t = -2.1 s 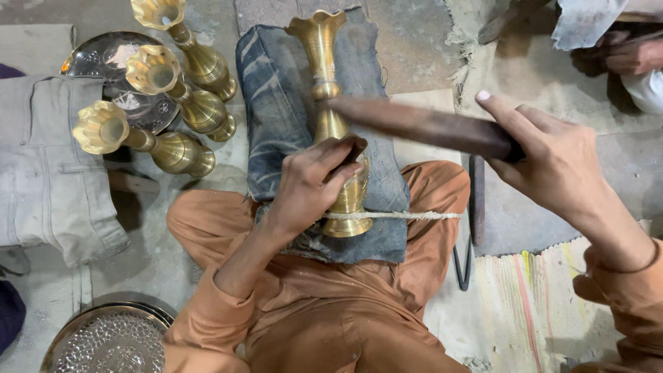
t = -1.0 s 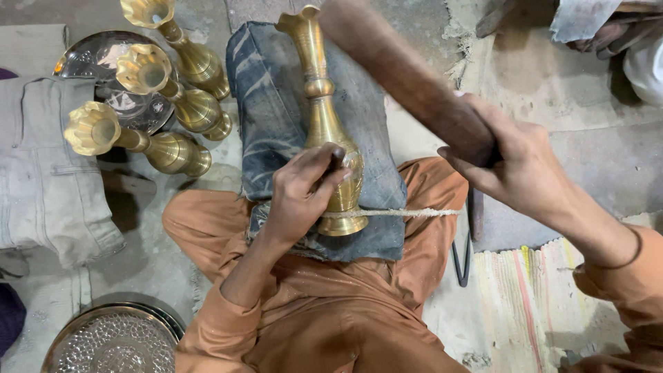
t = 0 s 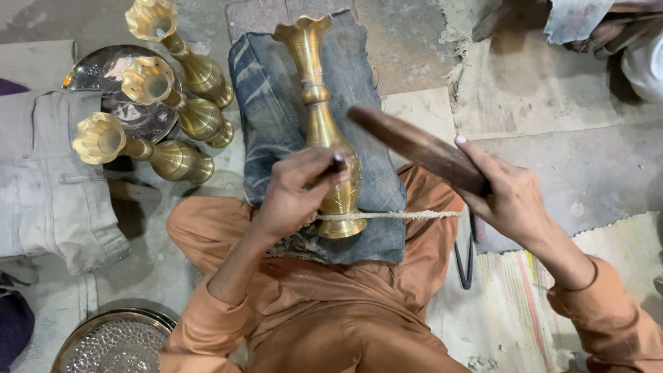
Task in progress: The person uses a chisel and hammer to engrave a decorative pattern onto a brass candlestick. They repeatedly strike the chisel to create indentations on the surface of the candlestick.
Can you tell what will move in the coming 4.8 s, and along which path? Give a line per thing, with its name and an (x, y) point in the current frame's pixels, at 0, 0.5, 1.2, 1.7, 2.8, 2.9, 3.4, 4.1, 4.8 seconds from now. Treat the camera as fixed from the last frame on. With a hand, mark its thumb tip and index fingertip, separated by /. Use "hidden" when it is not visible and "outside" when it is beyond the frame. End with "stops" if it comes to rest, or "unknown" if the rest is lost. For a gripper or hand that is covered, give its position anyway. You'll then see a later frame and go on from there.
dark wooden mallet stick: (430, 151) (444, 145) (435, 142) (479, 84) (400, 149) (421, 117) (457, 93) (436, 136) (413, 169)
small metal chisel: (337, 164) (356, 148) (367, 155) (355, 150) (344, 174) (344, 167) (341, 165) (353, 168) (322, 250)
left hand: (346, 173)/(347, 146) (361, 168)/(368, 130) (370, 172)/(381, 142) (363, 165)/(361, 131) (353, 177)/(345, 162) (352, 178)/(343, 161) (350, 179)/(343, 156) (354, 185)/(353, 161) (344, 238)/(325, 232)
right hand: (462, 187)/(464, 139) (469, 187)/(483, 141) (465, 163)/(494, 117) (494, 139)/(536, 81) (477, 161)/(473, 105) (469, 159)/(475, 97) (458, 158)/(466, 100) (464, 181)/(470, 132) (393, 226)/(392, 195)

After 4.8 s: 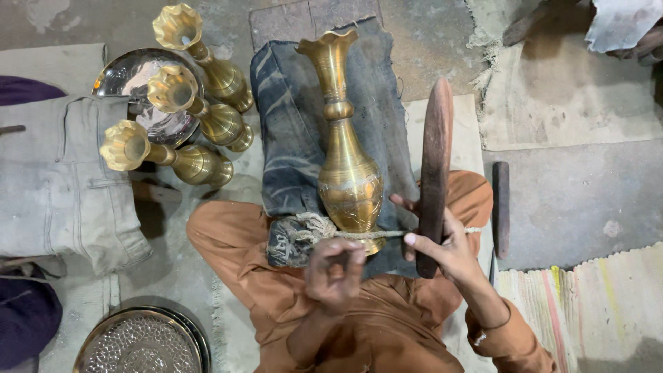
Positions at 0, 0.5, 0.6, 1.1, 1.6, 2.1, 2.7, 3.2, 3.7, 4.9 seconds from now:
dark wooden mallet stick: (434, 178) (406, 166) (404, 164) (428, 156) (442, 162) (506, 117) (530, 126) (450, 163) (490, 164) (553, 248)
small metal chisel: (337, 259) (344, 237) (342, 233) (316, 185) (358, 164) (365, 172) (370, 176) (373, 181) (380, 194) (397, 210)
left hand: (359, 248)/(340, 241) (364, 235)/(346, 226) (357, 232)/(338, 221) (338, 196)/(326, 175) (369, 181)/(363, 145) (373, 188)/(367, 161) (376, 193)/(371, 167) (375, 197)/(371, 181) (370, 208)/(382, 187) (385, 223)/(417, 202)
right hand: (411, 237)/(411, 204) (388, 227)/(387, 194) (388, 229)/(386, 192) (418, 222)/(419, 189) (465, 202)/(481, 180) (486, 160)/(527, 122) (479, 165)/(495, 127) (503, 179)/(492, 142) (489, 197)/(519, 140) (488, 245)/(504, 254)

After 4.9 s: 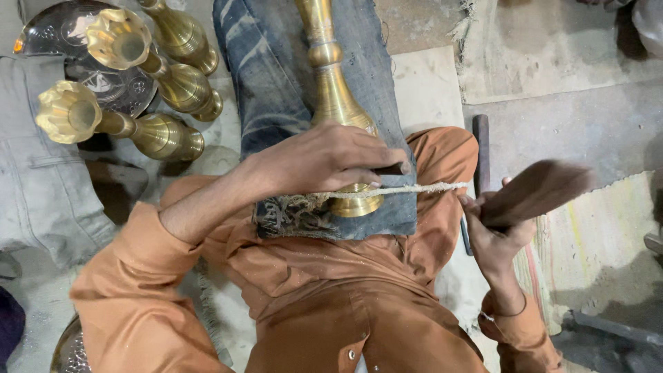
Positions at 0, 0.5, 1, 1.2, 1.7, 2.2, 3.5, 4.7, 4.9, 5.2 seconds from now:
dark wooden mallet stick: (528, 195) (517, 160) (491, 139) (423, 121) (297, 116) (393, 108) (462, 129) (441, 135) (460, 121) (463, 111)
small metal chisel: (385, 169) (382, 161) (372, 158) (347, 156) (320, 164) (319, 177) (351, 149) (314, 146) (308, 145) (303, 141)
left hand: (374, 184)/(405, 159) (375, 178)/(404, 148) (364, 171)/(373, 154) (356, 162)/(352, 150) (339, 160)/(333, 158) (335, 161)/(328, 164) (358, 161)/(345, 145) (352, 169)/(361, 155) (333, 152)/(321, 140) (330, 155)/(313, 134)
right hand: (468, 199)/(484, 205) (499, 180)/(557, 156) (497, 157)/(528, 108) (495, 138)/(491, 76) (402, 118)/(349, 55) (432, 89)/(355, 76) (556, 144)/(533, 92) (503, 135)/(490, 95) (507, 138)/(503, 90) (515, 132)/(512, 86)

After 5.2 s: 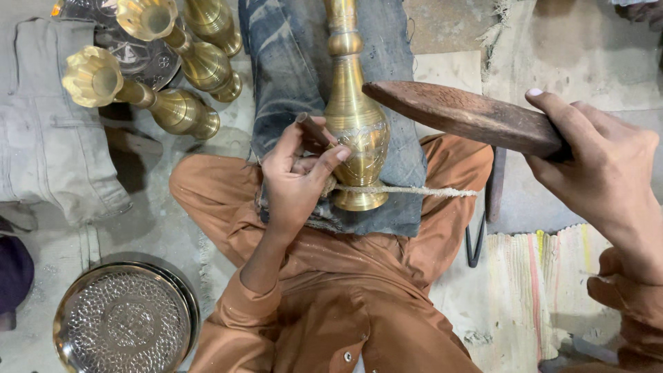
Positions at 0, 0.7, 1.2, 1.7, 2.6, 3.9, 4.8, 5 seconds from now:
dark wooden mallet stick: (482, 119) (455, 122) (458, 111) (470, 81) (457, 71) (416, 147) (416, 179) (436, 164)
small metal chisel: (316, 132) (355, 140) (349, 138) (353, 141) (343, 142) (325, 192) hidden hidden
left hand: (341, 149)/(327, 125) (365, 150)/(360, 122) (364, 148)/(357, 118) (364, 151)/(358, 132) (361, 152)/(349, 136) (344, 176)/(332, 173) (338, 176)/(317, 163) (334, 169)/(312, 152)
right hand: (534, 146)/(536, 98) (516, 142)/(497, 95) (528, 121)/(513, 77) (547, 116)/(538, 39) (504, 102)/(517, 49) (494, 121)/(441, 79) (501, 147)/(432, 122) (491, 138)/(428, 115)

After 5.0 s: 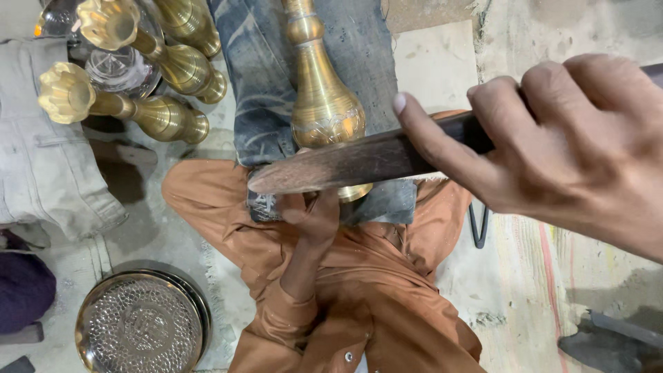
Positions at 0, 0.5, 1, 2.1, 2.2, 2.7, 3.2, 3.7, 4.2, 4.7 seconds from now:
dark wooden mallet stick: (420, 147) (436, 153) (411, 125) (426, 154) (508, 153) (461, 169) (548, 161) (565, 108) (458, 130) (481, 105)
small metal chisel: hidden hidden (316, 178) (376, 150) (381, 152) (386, 145) (386, 150) (380, 142) (319, 145) (327, 141)
left hand: (327, 160)/(302, 145) (344, 157)/(319, 137) (340, 151)/(330, 148) (362, 160)/(392, 135) (360, 156)/(397, 138) (371, 163)/(412, 129) (357, 148)/(412, 133) (368, 156)/(391, 123) (343, 145)/(325, 123) (345, 146)/(328, 129)
right hand: (475, 114)/(405, 96) (508, 123)/(458, 95) (459, 113)/(439, 50) (444, 178)/(462, 148) (438, 178)/(480, 150) (421, 195)/(444, 179) (456, 180)/(495, 174) (473, 162)/(496, 152) (522, 147)/(513, 94) (540, 119)/(562, 38)

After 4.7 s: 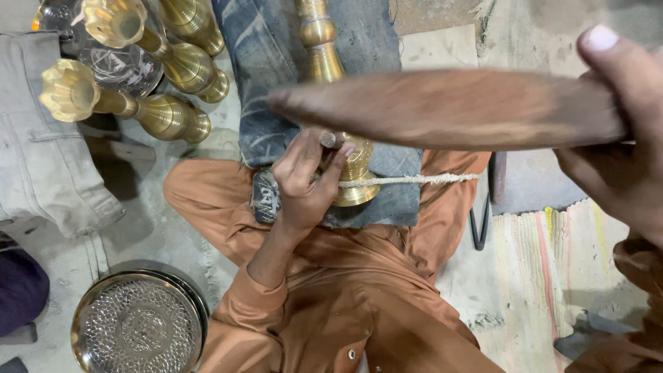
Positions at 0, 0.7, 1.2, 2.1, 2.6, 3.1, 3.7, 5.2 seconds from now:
dark wooden mallet stick: (487, 109) (388, 100) (435, 124) (436, 139) (540, 134) (424, 164) (461, 159) (392, 115)
small metal chisel: (330, 142) (321, 144) (323, 157) (360, 157) (381, 158) (378, 159) (375, 161) (318, 175)
left hand: (348, 147)/(332, 130) (346, 148)/(328, 135) (339, 158)/(329, 152) (353, 165)/(357, 142) (366, 173)/(387, 144) (353, 171)/(364, 150) (363, 173)/(379, 149) (342, 156)/(330, 154)
right hand: (544, 124)/(571, 45) (490, 112)/(462, 39) (528, 134)/(499, 70) (497, 141)/(495, 103) (460, 173)/(494, 158) (478, 158)/(474, 130) (475, 176)/(496, 136) (469, 97)/(390, 55)

